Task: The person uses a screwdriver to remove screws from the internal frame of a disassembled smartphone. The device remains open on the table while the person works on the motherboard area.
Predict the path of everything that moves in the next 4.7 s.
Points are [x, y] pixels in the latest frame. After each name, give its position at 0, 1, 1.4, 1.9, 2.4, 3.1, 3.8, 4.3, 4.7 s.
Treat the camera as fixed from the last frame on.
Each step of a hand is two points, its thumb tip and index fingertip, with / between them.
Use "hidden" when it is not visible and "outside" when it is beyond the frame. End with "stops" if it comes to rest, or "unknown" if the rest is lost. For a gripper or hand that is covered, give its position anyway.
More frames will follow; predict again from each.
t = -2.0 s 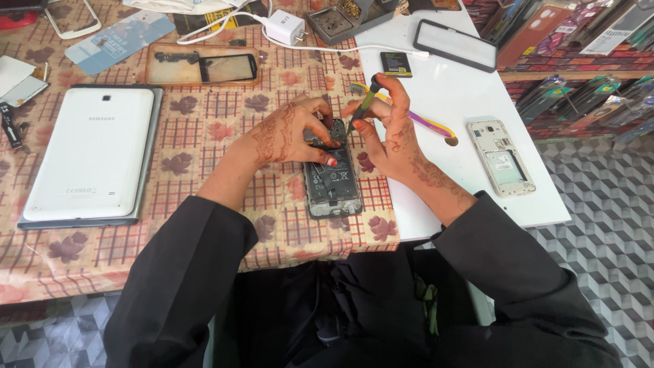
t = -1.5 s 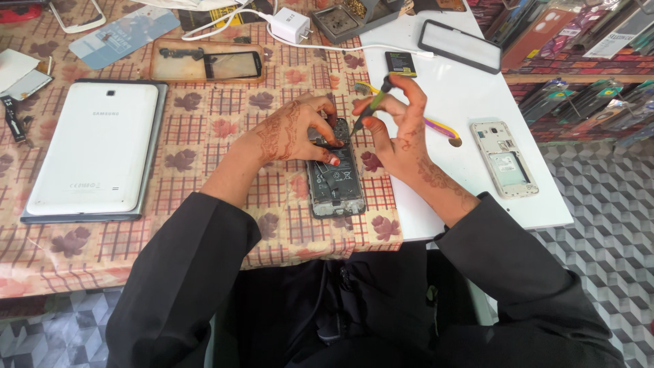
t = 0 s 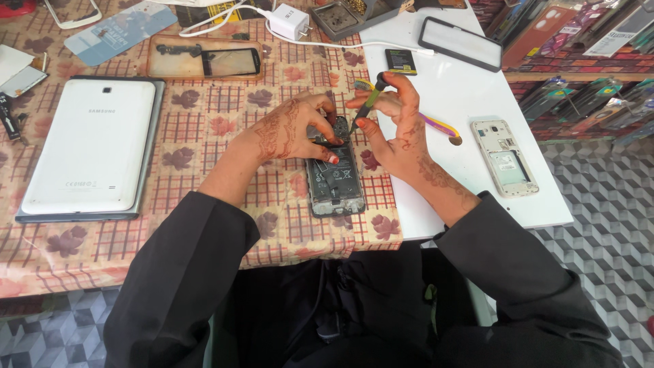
left hand: [332, 164]/[335, 145] [332, 165]/[335, 144] [333, 147]/[335, 129] [271, 117]/[282, 104] [273, 120]/[287, 115] [280, 117]/[287, 111] [328, 147]/[332, 136] [324, 138]/[327, 120] [320, 134]/[317, 117]
right hand: [360, 124]/[389, 84] [361, 125]/[392, 81] [364, 123]/[390, 80] [362, 123]/[376, 88] [354, 124]/[369, 87] [353, 127]/[383, 81] [362, 118]/[405, 77] [357, 128]/[398, 84] [358, 127]/[398, 84]

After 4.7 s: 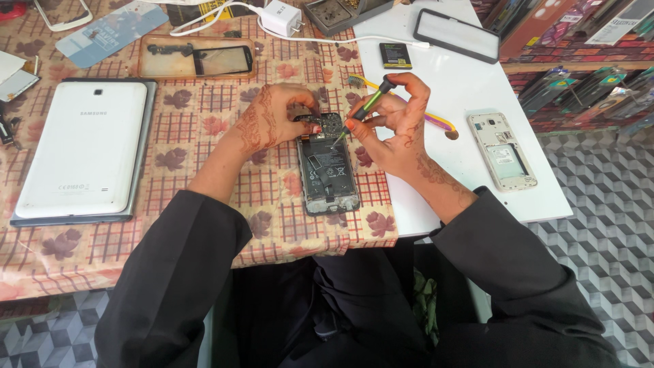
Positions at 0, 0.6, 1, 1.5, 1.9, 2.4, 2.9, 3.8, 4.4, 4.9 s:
green and black screwdriver: [365, 107] [380, 91] [379, 90] [379, 89] [377, 90] [363, 99] [344, 99] [342, 90] [352, 88] [347, 88]
left hand: [316, 132]/[313, 114] [314, 139]/[315, 124] [314, 139]/[316, 126] [315, 138]/[317, 125] [315, 138]/[318, 126] [315, 139]/[317, 126] [314, 141]/[317, 127] [316, 141]/[326, 122] [315, 141]/[326, 123] [315, 142]/[326, 128]
right hand: [353, 123]/[391, 79] [365, 101]/[409, 70] [363, 100]/[406, 68] [364, 100]/[405, 66] [362, 101]/[402, 69] [354, 113]/[385, 82] [345, 105]/[354, 78] [339, 102]/[345, 60] [341, 109]/[375, 56] [347, 103]/[361, 62]

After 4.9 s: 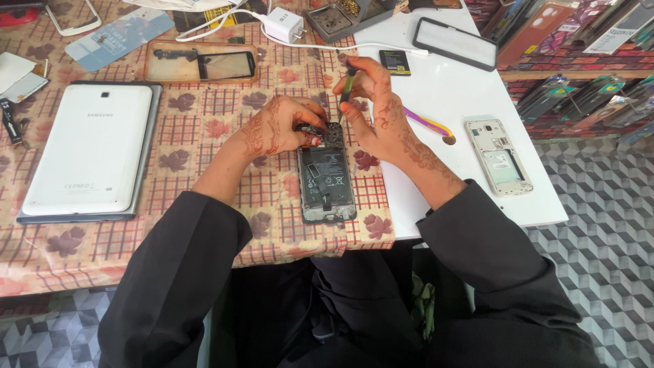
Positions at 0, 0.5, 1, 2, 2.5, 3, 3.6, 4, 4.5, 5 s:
left hand: [315, 146]/[326, 131] [314, 147]/[325, 132] [316, 147]/[326, 131] [315, 146]/[326, 132] [313, 147]/[324, 132] [313, 146]/[324, 131] [299, 118]/[300, 106] [270, 124]/[282, 117] [289, 126]/[288, 116] [315, 151]/[314, 139]
right hand: [346, 107]/[360, 67] [340, 108]/[357, 67] [341, 107]/[363, 66] [350, 100]/[369, 65] [343, 104]/[372, 63] [346, 101]/[371, 65] [339, 112]/[357, 74] [353, 99]/[361, 71] [336, 113]/[351, 73] [347, 96]/[381, 56]

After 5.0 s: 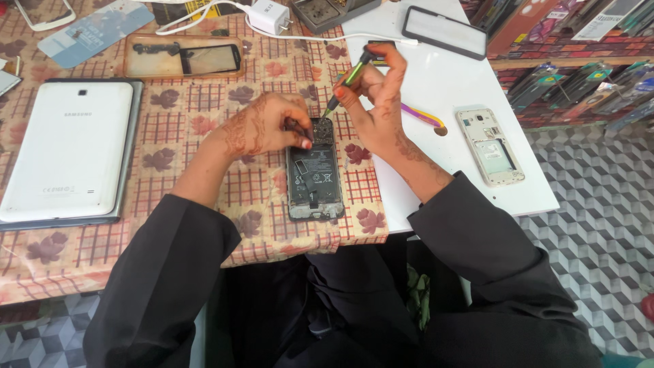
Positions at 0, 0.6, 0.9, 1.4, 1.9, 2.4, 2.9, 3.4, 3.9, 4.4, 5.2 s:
green and black screwdriver: [345, 85] [335, 107] [336, 106] [344, 91] [347, 88] [347, 87] [345, 87] [332, 95] [330, 96] [332, 94] [325, 94]
left hand: [307, 148]/[305, 135] [293, 133]/[293, 118] stops
right hand: [338, 90]/[371, 50] [328, 111]/[351, 65] [328, 110]/[351, 65] [340, 90]/[368, 51] [345, 82]/[374, 48] [344, 82]/[373, 48] [341, 85]/[369, 47] [322, 111]/[348, 66] [319, 128]/[347, 68] [321, 110]/[345, 66] [328, 109]/[338, 71]

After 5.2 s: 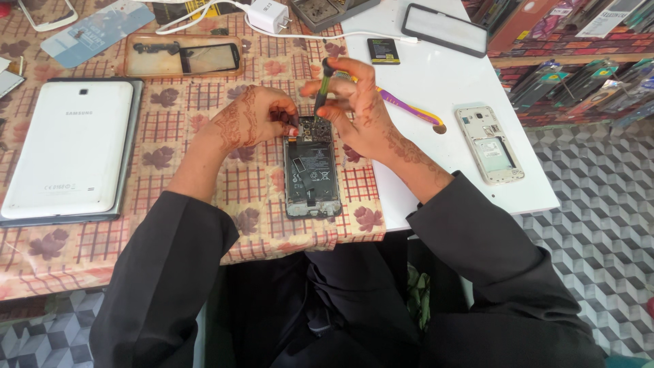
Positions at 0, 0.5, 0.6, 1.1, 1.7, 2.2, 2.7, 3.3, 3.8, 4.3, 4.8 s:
green and black screwdriver: [322, 92] [311, 99] [308, 97] [323, 88] [327, 83] [330, 87] [319, 89] [317, 95] [318, 93] [321, 94] [325, 82]
left hand: [292, 134]/[292, 121] [287, 132]/[291, 116] [292, 135]/[290, 117] [295, 138]/[291, 117] [296, 138]/[291, 120] [296, 138]/[291, 122] [297, 138]/[290, 119] [296, 144]/[292, 117] [296, 148]/[292, 118] [296, 147]/[293, 116] [287, 149]/[292, 114]
right hand: [325, 107]/[335, 69] [308, 121]/[316, 77] [306, 123]/[311, 75] [318, 102]/[333, 60] [314, 92]/[342, 56] [319, 105]/[349, 66] [308, 108]/[328, 67] [310, 111]/[320, 73] [315, 108]/[319, 65] [305, 116]/[327, 65] [317, 106]/[335, 42]

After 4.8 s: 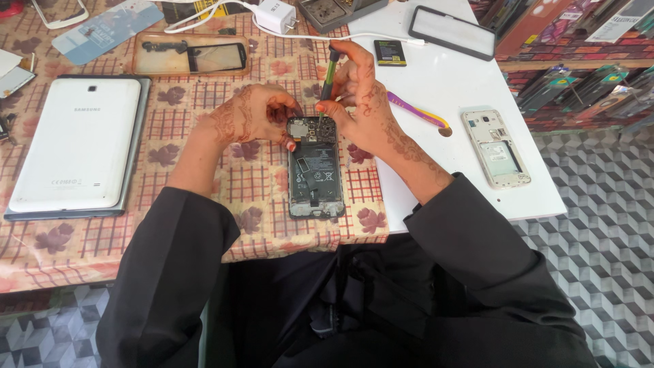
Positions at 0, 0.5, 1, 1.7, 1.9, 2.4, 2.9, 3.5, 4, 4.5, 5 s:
green and black screwdriver: [328, 82] [365, 59] [327, 95] [350, 63] [335, 103] [324, 116] [346, 85] [331, 83] [322, 87] [318, 89] [312, 89]
left hand: [289, 148]/[295, 113] [297, 161]/[305, 116] [297, 171]/[314, 122] [291, 172]/[311, 123] [292, 173]/[314, 114] [292, 171]/[307, 117] [292, 148]/[306, 112] [282, 158]/[276, 161] [292, 162]/[279, 165] [293, 163]/[275, 160] [291, 162]/[275, 159]
right hand: [320, 106]/[339, 41] [354, 68]/[394, 9] [333, 111]/[340, 60] [349, 76]/[380, 27] [338, 100]/[338, 66] [329, 116]/[335, 96] [351, 78]/[385, 49] [326, 88]/[357, 53] [321, 92]/[349, 57] [317, 94]/[344, 57] [311, 101]/[332, 58]

